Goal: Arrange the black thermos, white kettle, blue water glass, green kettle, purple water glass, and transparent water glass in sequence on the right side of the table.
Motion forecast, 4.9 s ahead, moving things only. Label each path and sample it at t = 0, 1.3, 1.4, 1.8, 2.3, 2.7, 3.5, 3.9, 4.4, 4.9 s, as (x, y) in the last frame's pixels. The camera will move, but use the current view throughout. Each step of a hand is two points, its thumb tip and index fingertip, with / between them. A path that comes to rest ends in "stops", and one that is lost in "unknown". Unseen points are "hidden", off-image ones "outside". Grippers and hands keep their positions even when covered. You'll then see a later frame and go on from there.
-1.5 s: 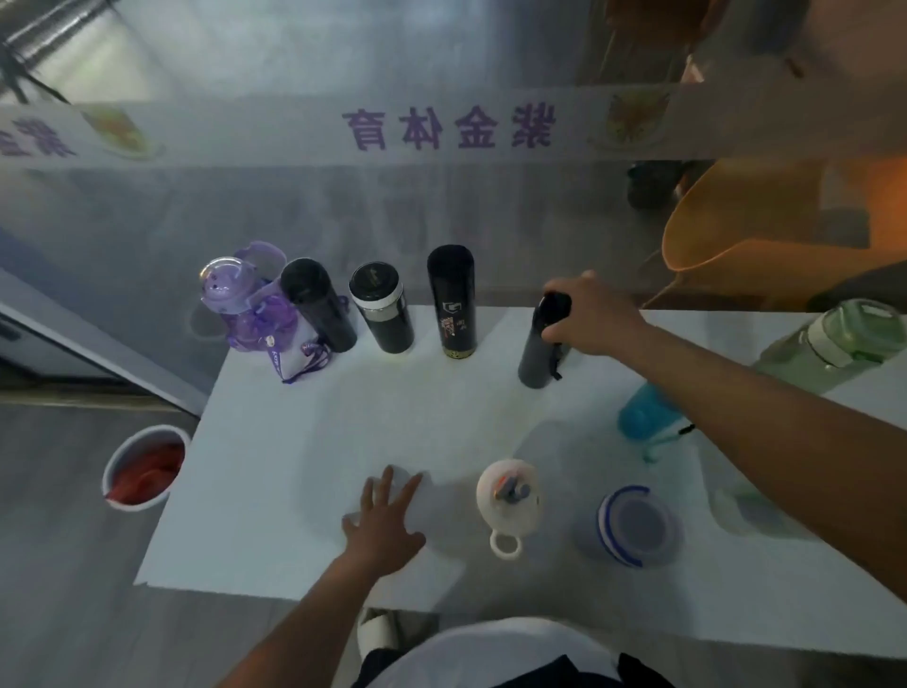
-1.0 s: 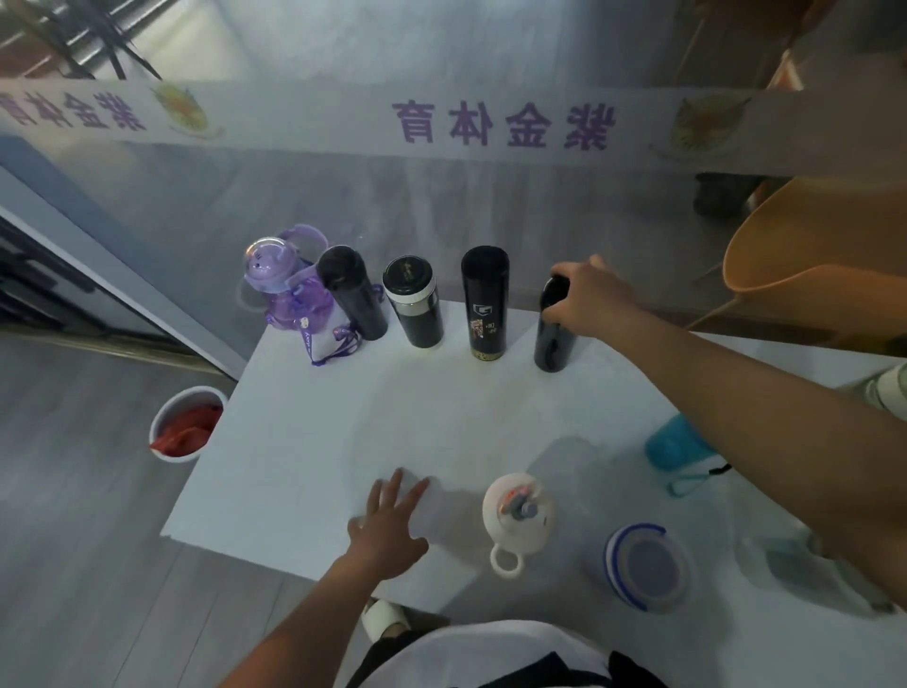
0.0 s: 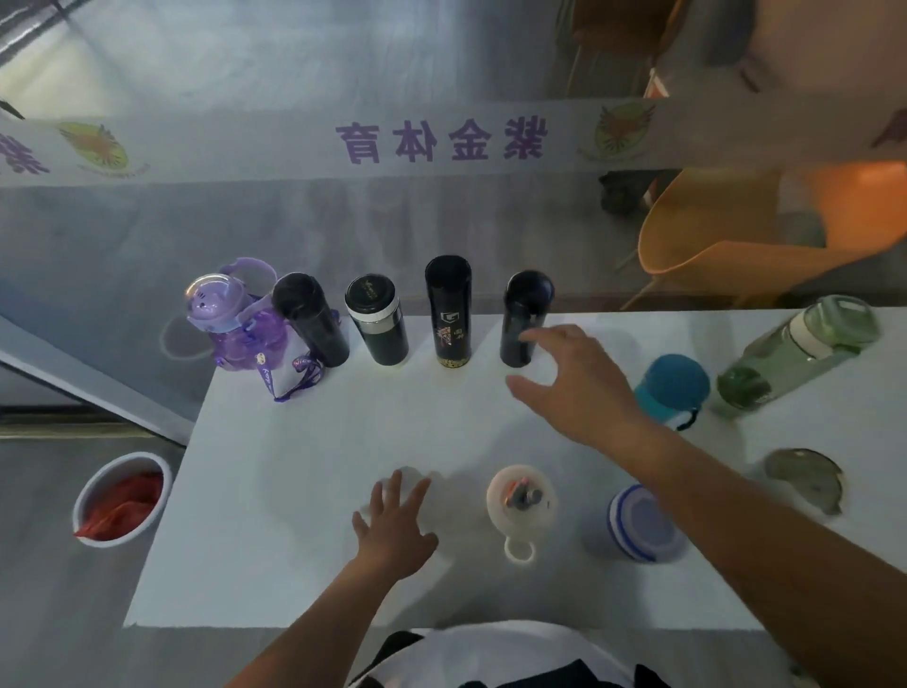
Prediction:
white sippy bottle: (520, 504) (561, 410) (577, 378) (595, 331) stops
blue water bottle: (669, 393) (669, 393) (669, 393) (669, 393) (669, 393) (669, 393) (656, 404) (692, 359) (674, 327) (673, 332)
left hand: (434, 533)/(425, 474) (447, 522)/(438, 461) (448, 517)/(439, 460) (461, 512)/(443, 458) (478, 521)/(450, 468) (502, 521)/(472, 474) (548, 551)/(533, 488) (540, 566)/(534, 501) (551, 570)/(532, 505) (555, 563)/(535, 501)
right hand: (507, 374)/(522, 330) (544, 424)/(558, 368) (566, 388)/(578, 332) (591, 337)/(594, 293) (591, 342)/(590, 300) (598, 305)/(610, 273) (659, 406)/(662, 356) (691, 347)/(696, 306) (675, 317)/(682, 278) (677, 322)/(684, 283)

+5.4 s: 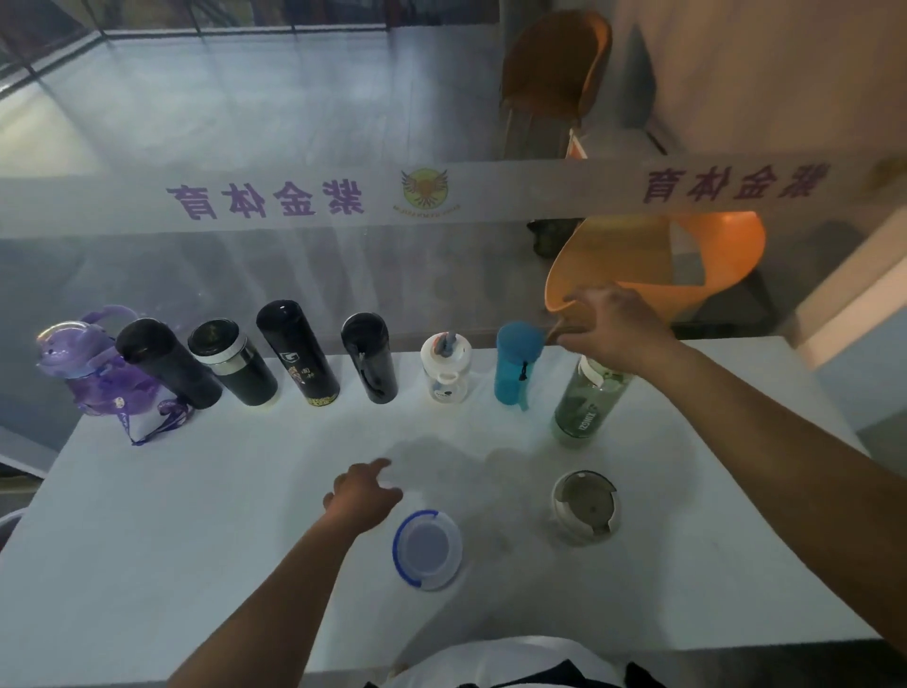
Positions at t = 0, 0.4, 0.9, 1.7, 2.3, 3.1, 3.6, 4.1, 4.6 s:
green water bottle: (590, 396) (595, 387) (613, 349) (598, 343) stops
purple cup with blue-rimmed lid: (428, 549) (428, 549) (428, 549) (428, 549) (428, 549) (649, 408) (703, 374) (671, 350) (681, 348)
left hand: (399, 492)/(390, 462) (496, 469)/(482, 431) (530, 503)/(508, 462) (525, 496)/(504, 458) (394, 517)/(380, 482) (530, 461)/(513, 418) (681, 470)/(657, 432) (670, 527)/(650, 471) (693, 503)/(669, 448)
right hand: (558, 337)/(566, 292) (586, 384)/(601, 326) (611, 338)/(613, 286) (593, 336)/(607, 277) (423, 610)/(418, 505) (641, 414)/(701, 352) (709, 369)/(717, 331) (678, 351)/(691, 308) (688, 350)/(713, 304)

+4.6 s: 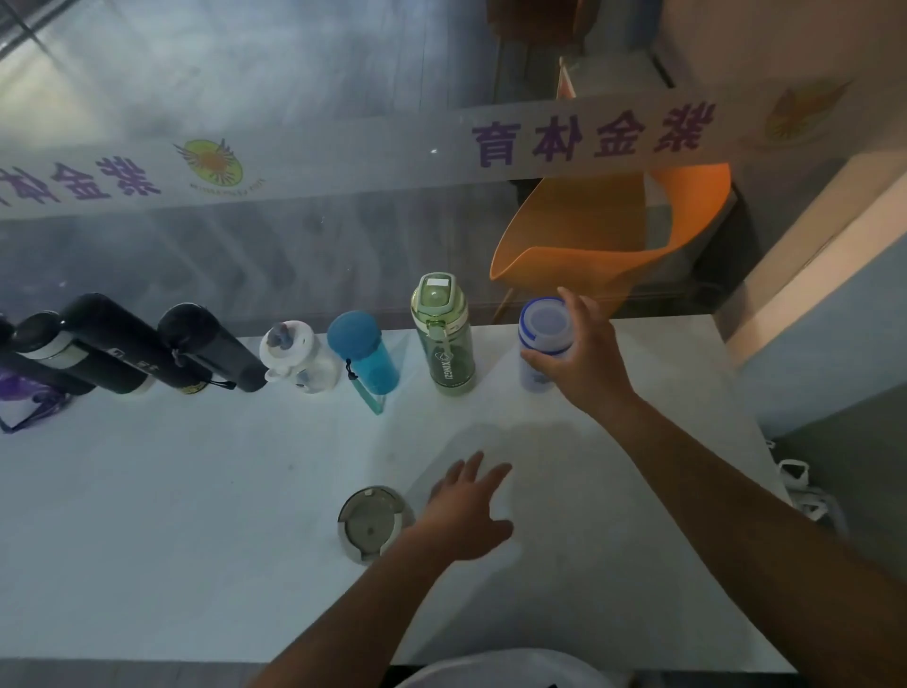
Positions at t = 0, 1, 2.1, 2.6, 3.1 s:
transparent cup with gray lid: (376, 523) (387, 526) (640, 357) (632, 351) (641, 345)
left hand: (510, 521)/(507, 456) (360, 555)/(353, 496) (503, 567)/(486, 503) (501, 578)/(489, 508) (495, 572)/(479, 504)
right hand: (522, 349)/(563, 292) (353, 559)/(388, 490) (625, 374)/(639, 326) (617, 359)/(631, 316) (615, 383)/(662, 323)

